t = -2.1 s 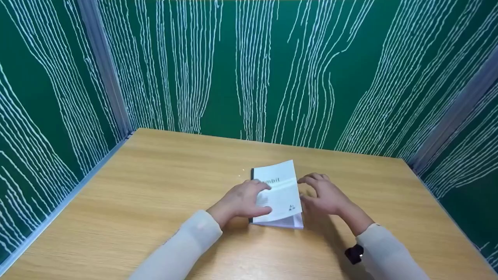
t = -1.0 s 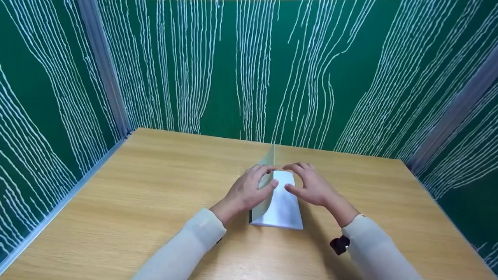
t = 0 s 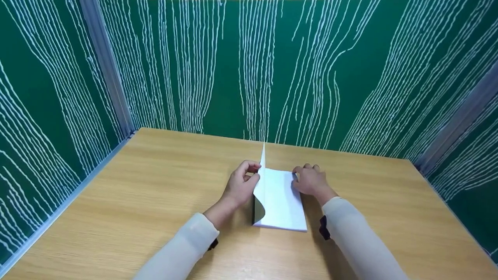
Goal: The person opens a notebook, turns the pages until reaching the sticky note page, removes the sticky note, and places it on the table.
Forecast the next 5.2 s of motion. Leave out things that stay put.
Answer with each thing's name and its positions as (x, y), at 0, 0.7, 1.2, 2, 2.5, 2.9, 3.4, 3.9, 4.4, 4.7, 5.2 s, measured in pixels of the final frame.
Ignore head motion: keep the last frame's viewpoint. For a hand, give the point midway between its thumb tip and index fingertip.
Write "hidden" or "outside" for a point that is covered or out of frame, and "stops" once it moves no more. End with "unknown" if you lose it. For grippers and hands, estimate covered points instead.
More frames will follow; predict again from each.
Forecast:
left hand: (270, 168) (264, 167) (259, 164) (257, 164) (258, 165) (257, 165) (260, 164) (264, 167) (264, 167) (260, 167) (258, 167)
right hand: (303, 175) (302, 177) (301, 176) (301, 174) (301, 169) (295, 165) (282, 172) (274, 177) (269, 174) (273, 176) (293, 177)

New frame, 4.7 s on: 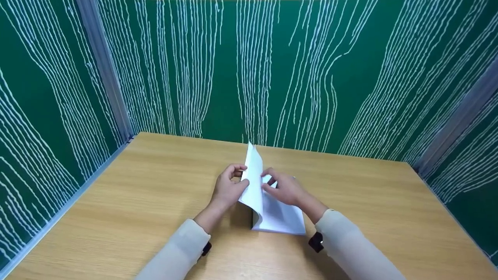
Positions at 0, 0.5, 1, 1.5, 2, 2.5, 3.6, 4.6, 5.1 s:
right hand: (271, 180) (291, 181) (299, 181) (301, 181) (302, 181) (302, 181) (302, 184) (302, 183) (302, 177)

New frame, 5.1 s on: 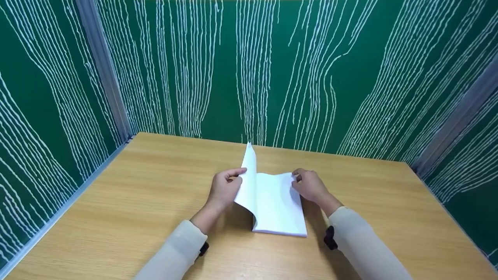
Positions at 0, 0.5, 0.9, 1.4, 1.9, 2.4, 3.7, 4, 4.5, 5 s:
right hand: (302, 177) (306, 168) (297, 175) (289, 178) (277, 180) (268, 181) (294, 181) (301, 181) stops

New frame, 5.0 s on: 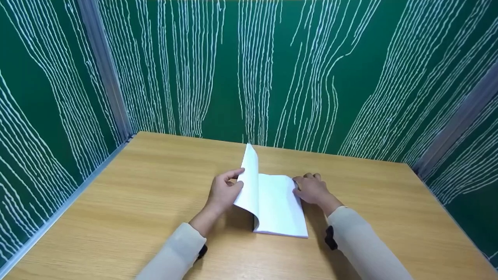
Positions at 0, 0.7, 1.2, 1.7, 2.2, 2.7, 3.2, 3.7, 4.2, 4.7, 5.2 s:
right hand: (303, 182) (302, 180) (301, 177) (301, 173) (291, 177) (281, 179) (273, 181) (269, 180) (283, 184) (299, 181) (302, 184)

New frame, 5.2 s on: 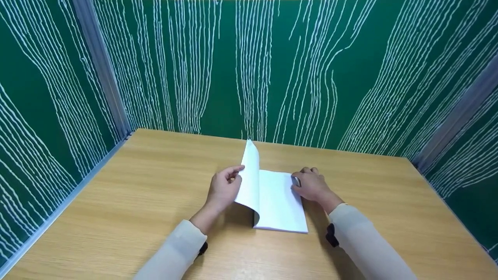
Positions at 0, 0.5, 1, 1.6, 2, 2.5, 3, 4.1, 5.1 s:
right hand: (301, 179) (302, 180) (300, 179) (304, 168) (302, 169) (293, 174) (285, 176) (269, 178) (271, 183)

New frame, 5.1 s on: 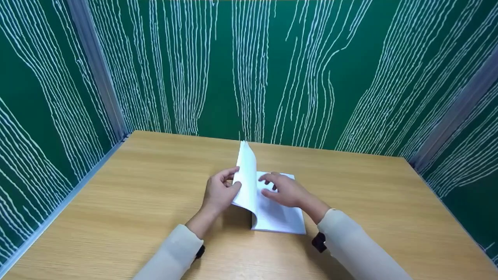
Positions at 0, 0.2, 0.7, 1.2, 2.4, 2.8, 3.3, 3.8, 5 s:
right hand: (269, 184) (278, 184) (292, 182) (296, 183) (296, 183) (296, 183) (296, 182) (295, 179) (293, 175)

